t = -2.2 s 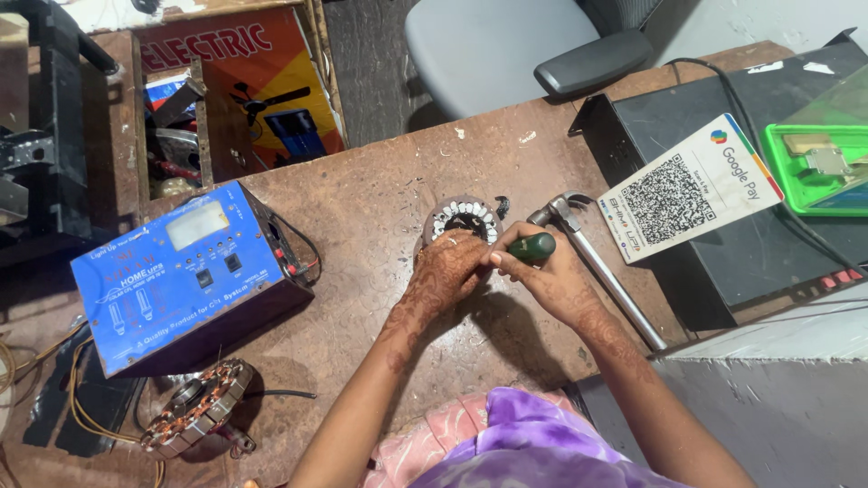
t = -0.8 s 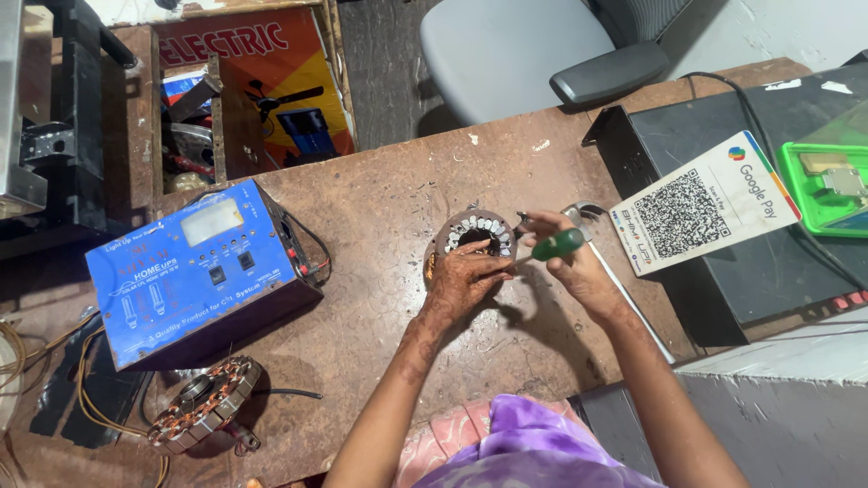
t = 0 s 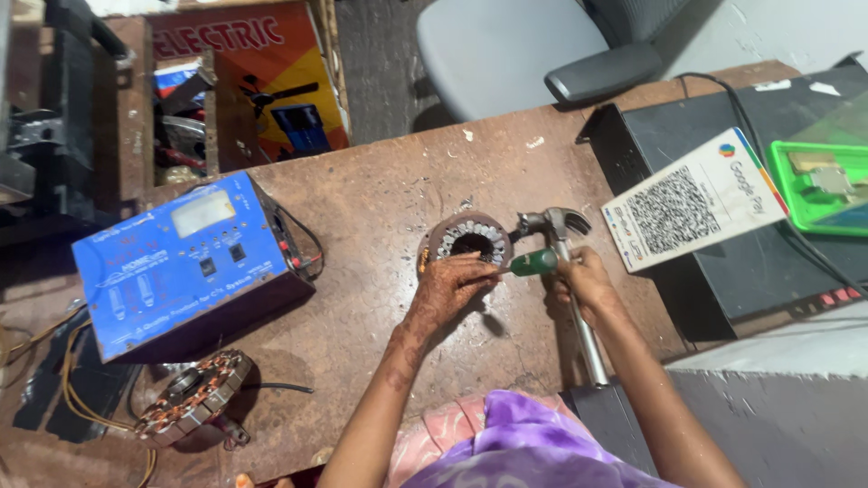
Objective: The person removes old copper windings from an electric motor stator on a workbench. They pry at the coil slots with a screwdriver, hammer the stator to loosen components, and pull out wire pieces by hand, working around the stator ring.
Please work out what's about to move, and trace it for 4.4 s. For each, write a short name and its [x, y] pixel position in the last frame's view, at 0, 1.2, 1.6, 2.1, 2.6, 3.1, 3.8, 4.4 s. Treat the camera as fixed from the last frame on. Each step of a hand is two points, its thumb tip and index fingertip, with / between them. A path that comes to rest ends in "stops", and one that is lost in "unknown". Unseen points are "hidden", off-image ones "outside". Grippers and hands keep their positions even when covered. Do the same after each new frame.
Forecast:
green-handled screwdriver: [526, 264] [513, 264] [505, 260] [498, 255] [495, 249] [494, 247] stops
steel claw hammer: [571, 282] [638, 295] [621, 281] [611, 273] [606, 274] [638, 269] [648, 266] [621, 274]
left hand: [495, 285]/[499, 271] [493, 287]/[496, 270] [487, 284]/[493, 273] [479, 279]/[488, 266] [477, 278]/[485, 267] [474, 277]/[481, 265] stops
right hand: [552, 265]/[560, 258] [626, 327]/[635, 288] [625, 314]/[631, 279] [613, 304]/[617, 268] [601, 300]/[610, 264] [637, 301]/[644, 274] [618, 292]/[633, 271] [610, 300]/[623, 261]

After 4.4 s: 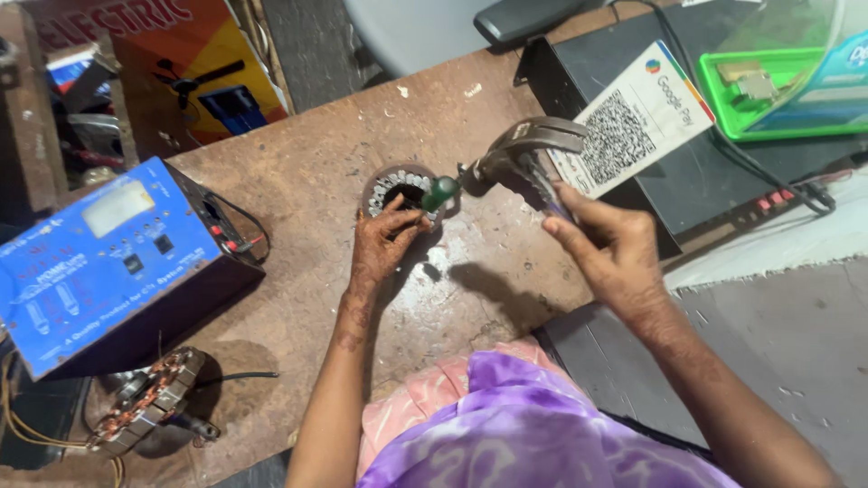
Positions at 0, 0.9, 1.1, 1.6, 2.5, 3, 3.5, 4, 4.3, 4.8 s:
green-handled screwdriver: [437, 195] [432, 193] [434, 193] [434, 193] [421, 218] [413, 233] [422, 227] [427, 219] [429, 214] [433, 211]
steel claw hammer: [551, 197] [535, 193] [552, 206] [527, 232] [522, 200] stops
left hand: [424, 227]/[428, 217] [421, 224]/[426, 211] [392, 209]/[386, 175] [391, 179]/[382, 156] [401, 176]/[391, 156] [402, 172]/[388, 161] stops
right hand: [548, 227]/[556, 187] [540, 223]/[548, 188] [548, 212]/[547, 203] [513, 231]/[521, 210] [405, 203]/[398, 194] [405, 270]/[425, 270] [413, 235]/[441, 260] [411, 238]/[444, 248] [416, 231]/[451, 242] [425, 222]/[453, 246]

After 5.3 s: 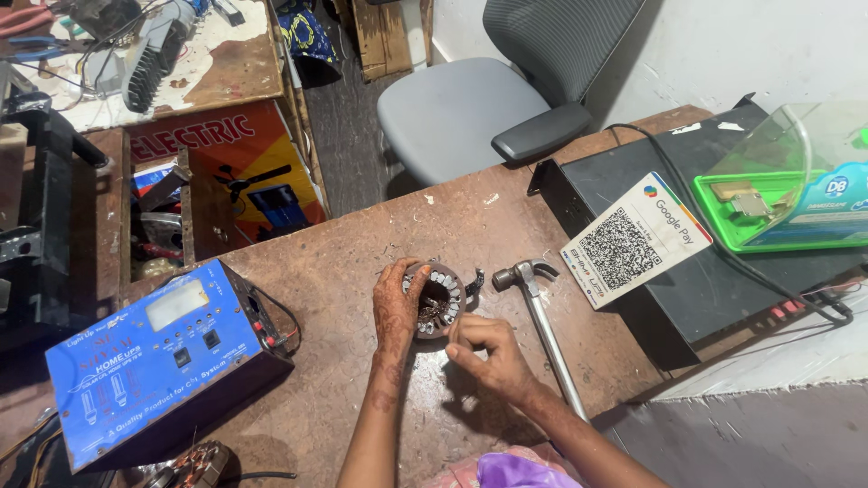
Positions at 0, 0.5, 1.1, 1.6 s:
green-handled screwdriver: [457, 332] [469, 326] [484, 310] [475, 312]
right hand: [449, 346]/[468, 358] [461, 339]/[456, 317] [466, 324]/[470, 310] [465, 322]/[468, 311]

